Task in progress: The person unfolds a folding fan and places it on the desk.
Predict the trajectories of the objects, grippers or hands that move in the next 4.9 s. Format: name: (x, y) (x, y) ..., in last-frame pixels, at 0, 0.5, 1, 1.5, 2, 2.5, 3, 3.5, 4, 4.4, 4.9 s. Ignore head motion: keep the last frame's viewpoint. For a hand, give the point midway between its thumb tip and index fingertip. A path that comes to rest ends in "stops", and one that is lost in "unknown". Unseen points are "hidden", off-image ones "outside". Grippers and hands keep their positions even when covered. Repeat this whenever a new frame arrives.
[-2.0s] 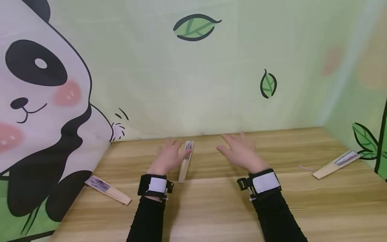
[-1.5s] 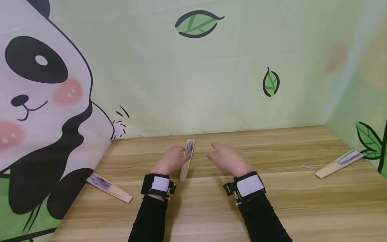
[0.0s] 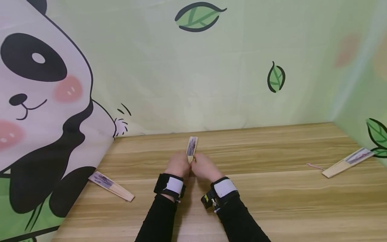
bamboo folding fan with printed leaf: (190, 158) (190, 158) (190, 158) (191, 157) (192, 154) (200, 146) (216, 138) (229, 137) (236, 134) (239, 133) (238, 131)
left hand: (185, 161) (185, 162) (186, 162) (188, 162) (190, 160) (197, 154) (212, 149) (224, 142) (230, 137) stops
right hand: (190, 158) (189, 159) (188, 156) (189, 157) (192, 154) (198, 148) (212, 140) (225, 137) (232, 134) (235, 131) (236, 131)

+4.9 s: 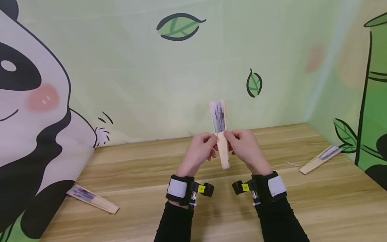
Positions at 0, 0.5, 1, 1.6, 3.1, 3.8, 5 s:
bamboo folding fan with printed leaf: (221, 134) (222, 136) (222, 132) (220, 130) (218, 125) (219, 125) (219, 122)
left hand: (215, 138) (215, 143) (216, 140) (212, 138) (206, 134) stops
right hand: (219, 135) (219, 137) (220, 134) (221, 130) (224, 128) (226, 127) (229, 124)

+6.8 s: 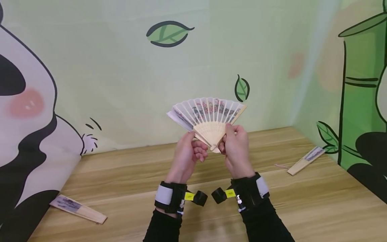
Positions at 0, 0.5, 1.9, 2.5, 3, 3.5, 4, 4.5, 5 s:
bamboo folding fan with printed leaf: (210, 123) (209, 121) (208, 118) (208, 117) (208, 117) (209, 117) (208, 116) stops
left hand: (198, 131) (195, 131) (188, 132) (187, 131) (187, 131) (188, 131) (186, 130) stops

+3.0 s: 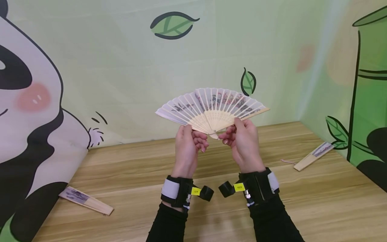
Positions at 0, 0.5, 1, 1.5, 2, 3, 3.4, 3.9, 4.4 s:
bamboo folding fan with printed leaf: (213, 112) (214, 112) (213, 111) (211, 110) (212, 109) (213, 109) (214, 109) (201, 115) (158, 129)
left hand: (192, 126) (193, 126) (190, 125) (188, 125) (188, 124) (189, 127) (190, 127) (178, 132) (140, 146)
right hand: (230, 117) (231, 118) (230, 117) (229, 118) (231, 120) (234, 120) (234, 122) (220, 126) (176, 137)

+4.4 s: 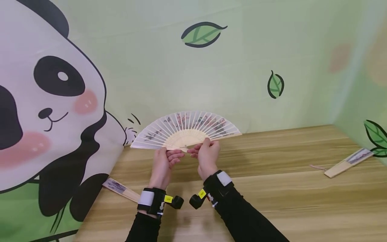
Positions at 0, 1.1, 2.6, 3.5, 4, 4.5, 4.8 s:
bamboo folding fan with printed leaf: (186, 130) (161, 154) (167, 160) stops
left hand: (169, 145) (150, 163) (151, 168) (134, 184) (137, 188) stops
right hand: (202, 138) (178, 158) (181, 164) (146, 189) (142, 195) (144, 197) unknown

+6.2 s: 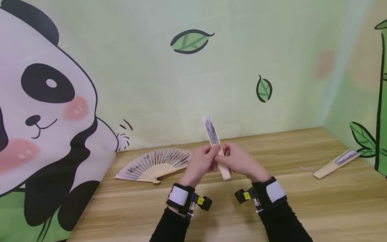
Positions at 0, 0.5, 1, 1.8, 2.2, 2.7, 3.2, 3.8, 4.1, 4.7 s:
bamboo folding fan with printed leaf: (216, 148) (228, 140) (225, 139) (222, 141) (220, 143) (221, 142) (223, 138) (225, 137) (224, 135) (227, 134)
left hand: (216, 149) (223, 141) (220, 145) (219, 147) (218, 150) (217, 149) (218, 147) (216, 145) (215, 143) (214, 141)
right hand: (212, 154) (225, 147) (223, 145) (223, 143) (221, 144) (223, 143) (227, 139) (227, 138) (228, 136) (231, 134)

